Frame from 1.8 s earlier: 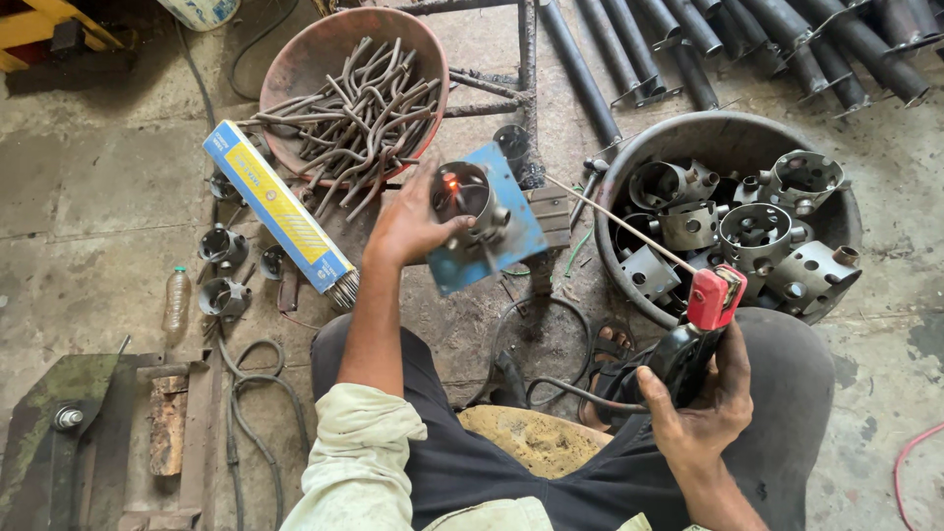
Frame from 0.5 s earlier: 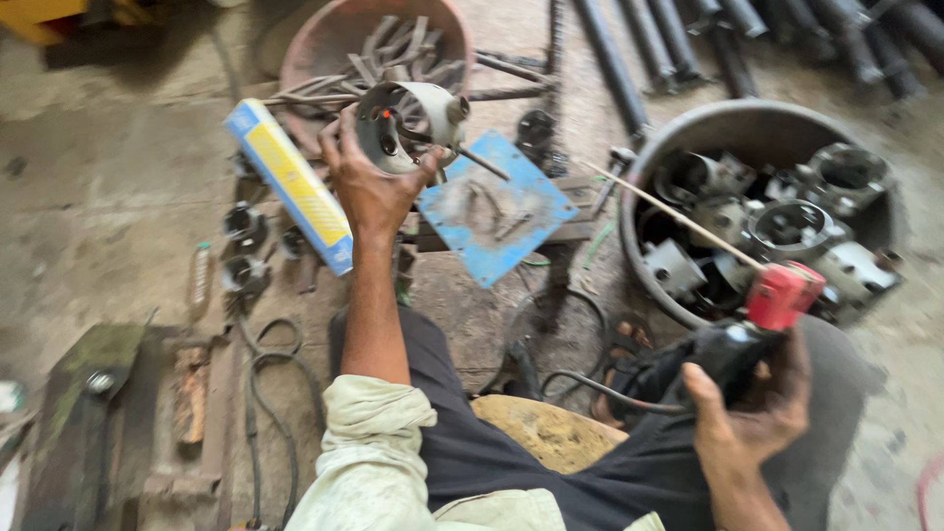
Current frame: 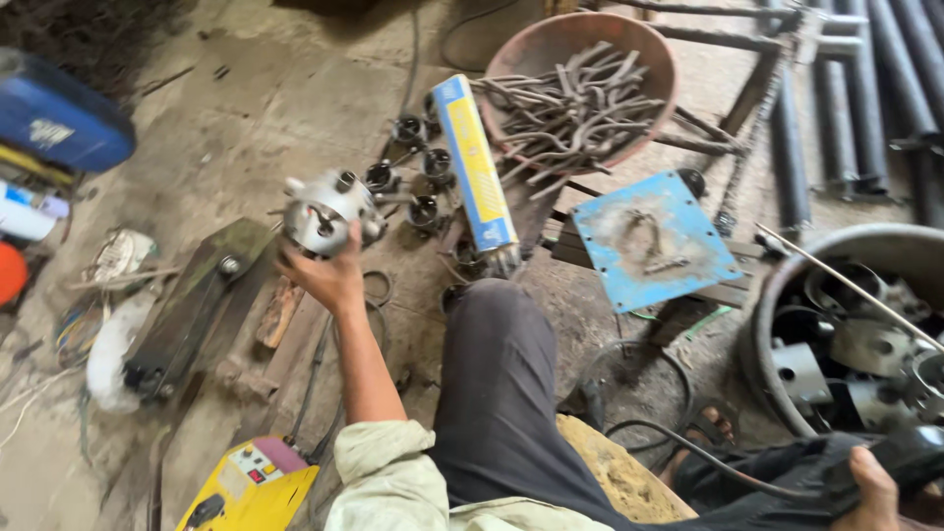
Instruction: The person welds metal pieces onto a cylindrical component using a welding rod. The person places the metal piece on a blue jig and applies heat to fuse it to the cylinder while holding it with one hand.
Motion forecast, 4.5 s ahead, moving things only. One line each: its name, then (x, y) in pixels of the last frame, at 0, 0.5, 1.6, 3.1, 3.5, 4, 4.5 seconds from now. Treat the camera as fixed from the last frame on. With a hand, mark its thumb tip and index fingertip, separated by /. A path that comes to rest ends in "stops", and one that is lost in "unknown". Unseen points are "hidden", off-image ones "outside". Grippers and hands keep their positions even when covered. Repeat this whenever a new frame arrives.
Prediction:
red and black electrode holder with welding rod: (915, 454) (902, 429) (908, 426) outside outside outside outside
perforated steel cylinder with cross rod: (327, 215) (380, 243) stops
bent metal rod: hidden hidden hidden hidden (540, 147) (637, 230) (636, 235)
left hand: (355, 224)/(281, 228) (346, 249)/(260, 255) (417, 352)/(411, 347) (585, 164)/(576, 141) (558, 147)/(554, 144) (627, 223)/(645, 218) (620, 225)/(642, 220)
right hand: (831, 422)/(901, 402) (843, 406)/(889, 382) (884, 424)/(927, 391) outside outside outside outside

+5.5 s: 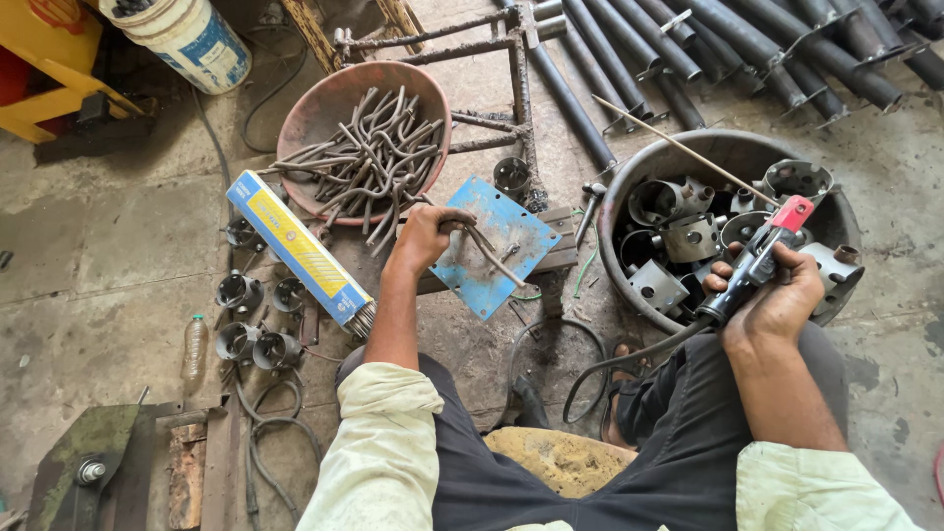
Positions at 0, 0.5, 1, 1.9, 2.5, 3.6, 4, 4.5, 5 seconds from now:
red and black electrode holder with welding rod: (758, 258) (761, 255) (761, 257) (774, 257) (770, 252) (822, 274) (837, 270) (812, 266) (749, 261)
blue square jig plate: (491, 248) (491, 248) (491, 248) (491, 248) (487, 239) (472, 242) (482, 243) stops
perforated steel cylinder: (658, 286) (658, 286) (658, 286) (658, 286) (658, 286) (658, 286) (649, 275) (683, 244) (446, 207)
left hand: (449, 230)/(473, 218) (458, 229)/(479, 217) (467, 227)/(481, 223) (483, 227)/(457, 226) (473, 237)/(475, 227) (509, 231)/(500, 207) (683, 296)/(695, 278) (661, 248)/(662, 222) (452, 238)/(442, 219)
right hand: (786, 247)/(754, 238) (790, 244)/(752, 235) (792, 246)/(760, 238) (805, 247)/(766, 246) (801, 245)/(760, 242) (866, 273)/(828, 249) (884, 269)/(831, 253) (855, 260)/(816, 243) (782, 252)/(745, 244)

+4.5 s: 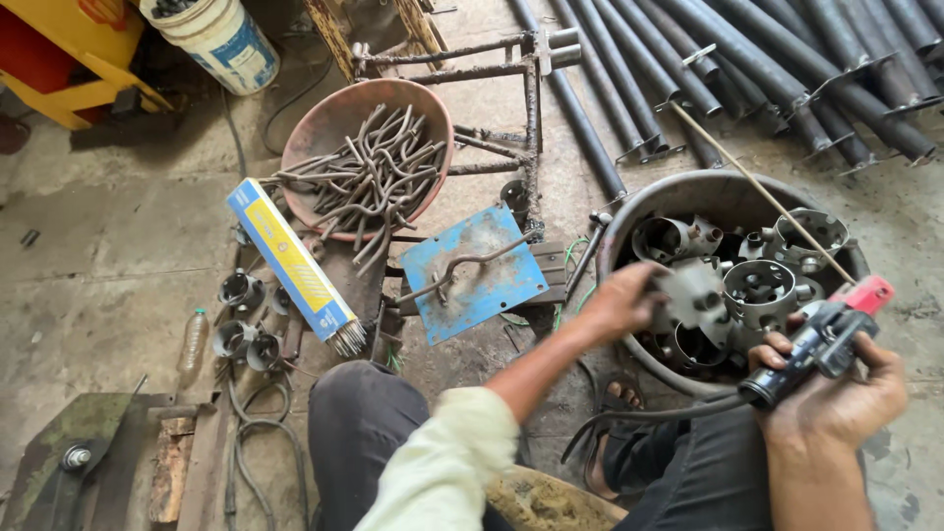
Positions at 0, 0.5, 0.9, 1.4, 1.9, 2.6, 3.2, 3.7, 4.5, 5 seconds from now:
red and black electrode holder with welding rod: (820, 342) (751, 330) (705, 320) (695, 316) (686, 312) (680, 312) (697, 331) (638, 399) (621, 419) (610, 421)
perforated steel cylinder: (687, 296) (440, 243) (444, 249) (454, 261) (465, 260) (462, 263) stops
left hand: (663, 299)/(666, 272) (445, 274)/(436, 254) (481, 248)/(467, 243) (460, 274)/(434, 195) (480, 287)/(428, 224) (467, 303)/(434, 217) (455, 300)/(447, 216) (463, 300)/(437, 217) (450, 300)/(452, 218) (449, 298)/(451, 219)
right hand: (867, 343)/(827, 318) (787, 325)/(749, 311) (734, 311)/(703, 296) (723, 309)/(691, 294) (712, 303)/(681, 292) (707, 303)/(673, 293) (645, 359)/(726, 331) (588, 430)/(666, 386) (575, 455)/(640, 402) (572, 455)/(627, 404)

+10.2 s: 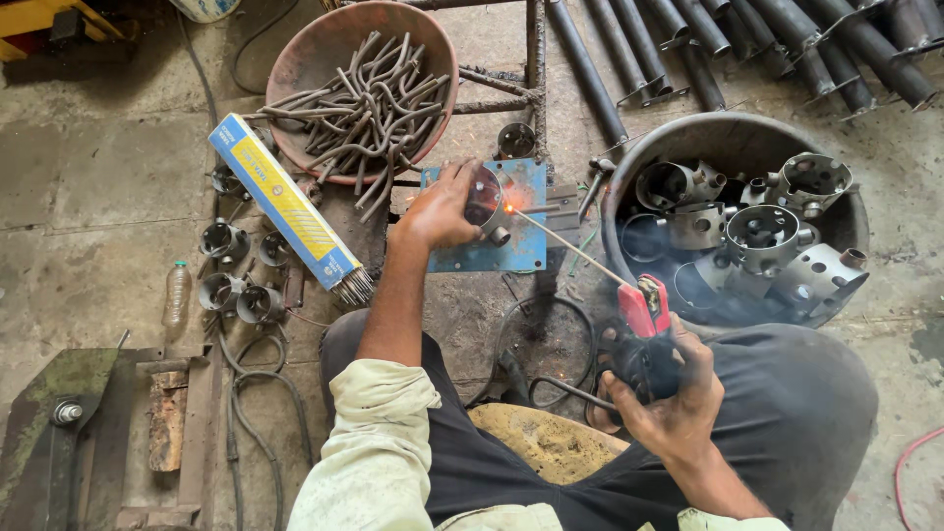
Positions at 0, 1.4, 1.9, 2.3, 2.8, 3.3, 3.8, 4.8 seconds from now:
red and black electrode holder with welding rod: (651, 333) (647, 336) (648, 334) (647, 335) (665, 330) (667, 328) (674, 326) (678, 323)
left hand: (478, 234)/(475, 157) (475, 240)/(472, 159) (473, 237)/(473, 162) (470, 221)/(484, 168) (476, 235)/(475, 160) (485, 238)/(471, 156) (494, 232)/(457, 166) (487, 225)/(465, 152)
right hand: (609, 372)/(667, 327) (606, 373)/(663, 325) (611, 371)/(668, 323) (605, 370)/(663, 322) (619, 367)/(686, 319) (623, 365)/(690, 319) (626, 361)/(696, 314) (627, 362)/(702, 323)

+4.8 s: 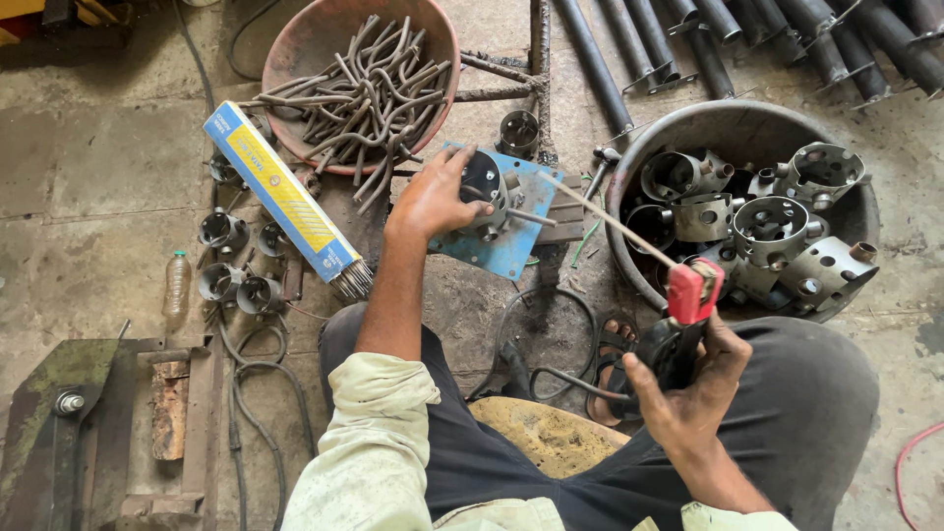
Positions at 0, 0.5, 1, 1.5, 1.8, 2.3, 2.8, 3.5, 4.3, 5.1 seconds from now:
red and black electrode holder with welding rod: (683, 319) (652, 327) (649, 324) stops
left hand: (489, 217)/(467, 143) (493, 214)/(473, 146) (472, 208)/(469, 155) (474, 213)/(449, 127) (489, 219)/(446, 130) (485, 216)/(446, 129) (470, 201)/(452, 127) (486, 218)/(447, 131) (488, 209)/(459, 138) (490, 218)/(449, 133)
right hand: (630, 357)/(707, 318) (609, 365)/(671, 312) stops

